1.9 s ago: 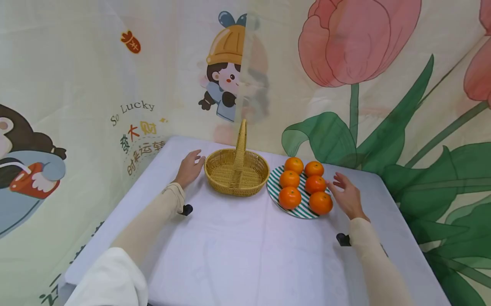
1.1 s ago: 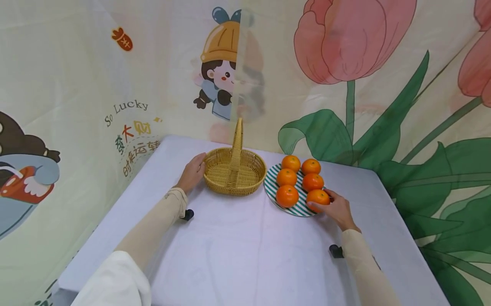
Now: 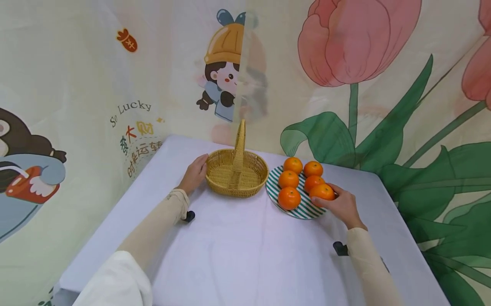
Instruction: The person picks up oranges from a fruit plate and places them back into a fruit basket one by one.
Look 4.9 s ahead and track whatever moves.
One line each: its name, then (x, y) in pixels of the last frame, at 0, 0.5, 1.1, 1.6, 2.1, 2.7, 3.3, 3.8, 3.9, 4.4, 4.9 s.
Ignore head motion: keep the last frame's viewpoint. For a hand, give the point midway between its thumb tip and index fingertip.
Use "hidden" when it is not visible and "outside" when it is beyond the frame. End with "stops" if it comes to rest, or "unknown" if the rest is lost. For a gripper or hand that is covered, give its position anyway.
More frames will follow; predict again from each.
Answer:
orange: (321, 194) (276, 165) (238, 156) (228, 159) (227, 155) (221, 160) (225, 166) stops
right hand: (319, 191) (273, 163) (233, 157) (227, 156) (222, 155) (216, 160) (250, 176) unknown

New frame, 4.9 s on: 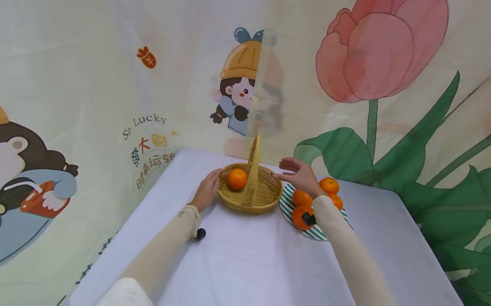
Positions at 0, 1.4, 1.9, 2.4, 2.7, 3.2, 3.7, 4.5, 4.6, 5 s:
orange: (335, 202) (331, 204) (334, 203) (314, 181) (290, 174) (268, 174) (263, 176) (259, 179) stops
right hand: (277, 168) (333, 203) (336, 201) (315, 180) (290, 173) (266, 174) (259, 176) (255, 182) stops

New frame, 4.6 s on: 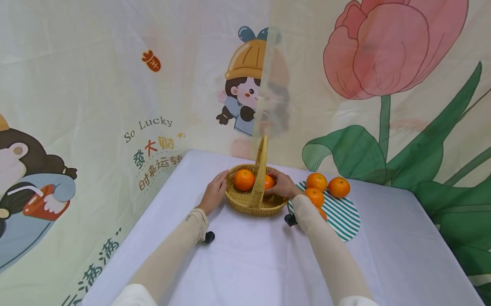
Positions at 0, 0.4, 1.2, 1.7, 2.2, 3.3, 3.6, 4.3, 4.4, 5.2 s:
orange: (322, 215) (322, 215) (322, 215) (322, 215) (319, 220) (310, 207) (293, 192) (261, 183) (256, 183) (241, 191)
right hand: (262, 184) (262, 185) (294, 177) (317, 199) (315, 213) (307, 205) (291, 190) (260, 182) (257, 182) (241, 189)

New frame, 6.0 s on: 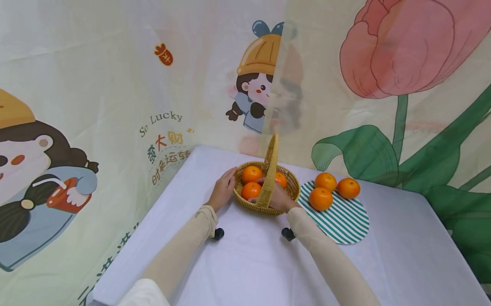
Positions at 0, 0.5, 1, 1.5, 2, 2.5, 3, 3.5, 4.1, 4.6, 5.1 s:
orange: (321, 199) (321, 199) (321, 199) (321, 199) (321, 199) (323, 199) (322, 199) (320, 193) (305, 186) (290, 185) (283, 189)
right hand: (251, 191) (251, 190) (262, 188) (308, 188) (331, 197) (322, 198) (321, 198) (320, 191) (305, 183) (289, 184) (282, 188)

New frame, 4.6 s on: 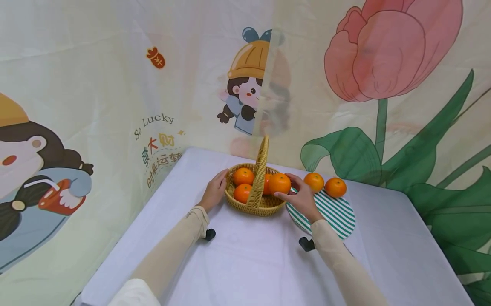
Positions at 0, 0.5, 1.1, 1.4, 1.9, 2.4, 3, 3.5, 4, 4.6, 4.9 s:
orange: (279, 184) (273, 188) (269, 192) (268, 193) (267, 195) stops
right hand: (279, 184) (272, 187) (267, 192) (266, 194) (266, 196) (266, 195) (293, 185) (345, 184) (343, 184) (339, 184) (346, 186)

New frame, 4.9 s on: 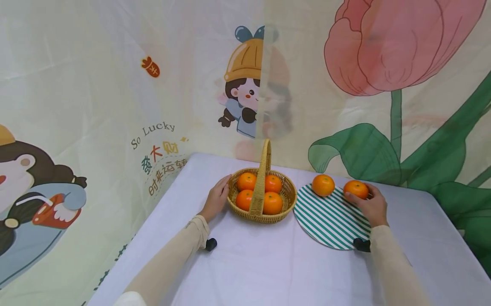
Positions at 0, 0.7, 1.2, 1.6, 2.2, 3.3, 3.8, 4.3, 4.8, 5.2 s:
orange: (355, 191) (313, 183) (275, 178) (254, 177) (246, 178) (255, 180) (257, 179) stops
right hand: (358, 188) (314, 180) (273, 177) (253, 175) (245, 174) (253, 179) (254, 179) (258, 178) (286, 174) (316, 174)

